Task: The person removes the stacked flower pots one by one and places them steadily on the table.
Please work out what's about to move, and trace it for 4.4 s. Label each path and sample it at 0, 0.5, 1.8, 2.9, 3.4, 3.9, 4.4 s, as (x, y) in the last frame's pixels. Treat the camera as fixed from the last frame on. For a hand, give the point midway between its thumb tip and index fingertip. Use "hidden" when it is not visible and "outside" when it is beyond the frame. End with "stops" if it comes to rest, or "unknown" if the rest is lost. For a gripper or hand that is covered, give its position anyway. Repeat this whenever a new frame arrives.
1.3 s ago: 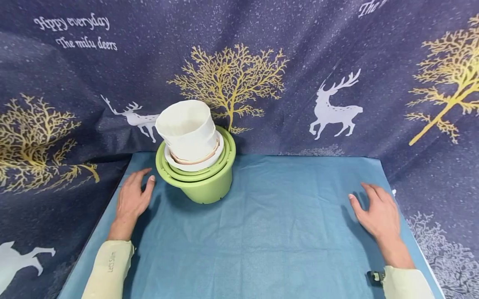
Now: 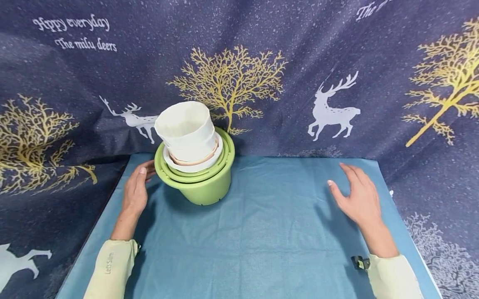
left hand: (146, 164) (150, 161) (154, 158) stops
right hand: (336, 172) (325, 167) (297, 160) (273, 151) (264, 148) (256, 146) (248, 142)

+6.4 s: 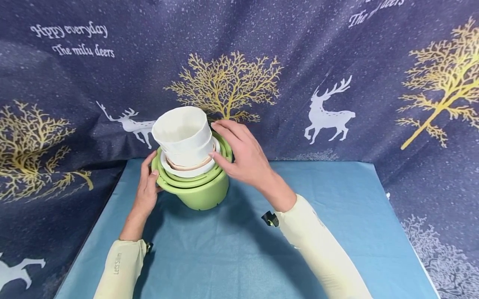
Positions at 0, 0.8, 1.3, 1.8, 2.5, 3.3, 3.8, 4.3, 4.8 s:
white faceted flower pot: (181, 131) (181, 131) (181, 131) (181, 131) (182, 132) (181, 128) (178, 124) (178, 120) (180, 116)
right hand: (210, 139) (196, 136) (189, 137) (188, 140) (190, 142) (190, 139) (190, 137) (191, 133) (193, 131)

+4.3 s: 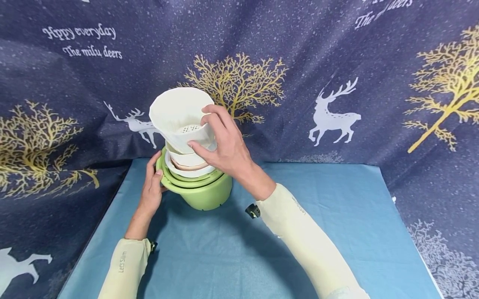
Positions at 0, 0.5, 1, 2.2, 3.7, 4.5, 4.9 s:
white faceted flower pot: (183, 120) (185, 117) (189, 113) (217, 116) (250, 128) (258, 133) (264, 136)
right hand: (195, 133) (197, 132) (202, 130) (231, 135) (260, 146) (267, 150) (271, 153)

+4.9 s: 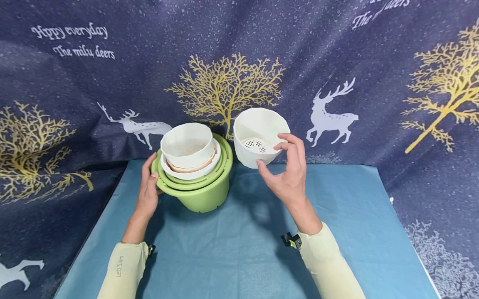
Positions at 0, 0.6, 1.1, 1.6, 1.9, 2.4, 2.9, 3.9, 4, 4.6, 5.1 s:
white faceted flower pot: (260, 138) (263, 145) (261, 152) (260, 157) (259, 159) (257, 163) (257, 167) stops
right hand: (268, 154) (269, 161) (268, 167) (267, 171) (266, 173) (263, 177) (263, 180) (261, 181) (261, 181) (261, 173) (256, 167)

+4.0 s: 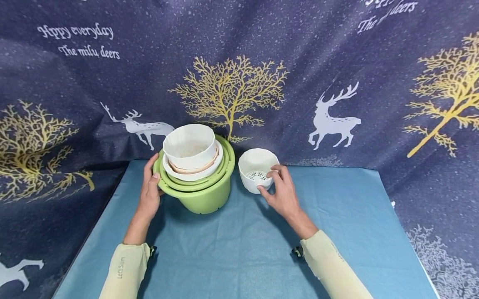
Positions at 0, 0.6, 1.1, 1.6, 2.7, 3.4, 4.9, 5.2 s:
right hand: (263, 183) (263, 175) (259, 169) (251, 165) (230, 158) (213, 155) (197, 158) (197, 159)

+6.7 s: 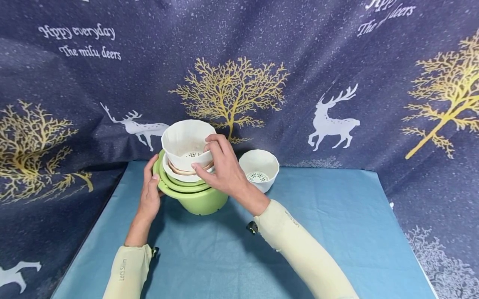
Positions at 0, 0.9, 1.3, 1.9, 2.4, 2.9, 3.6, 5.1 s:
white faceted flower pot: (189, 145) (190, 141) (190, 139) (191, 135) (196, 132) (202, 132) (222, 136) (289, 142)
right hand: (199, 159) (199, 157) (200, 156) (201, 154) (207, 153) (214, 156) (233, 162) (294, 170)

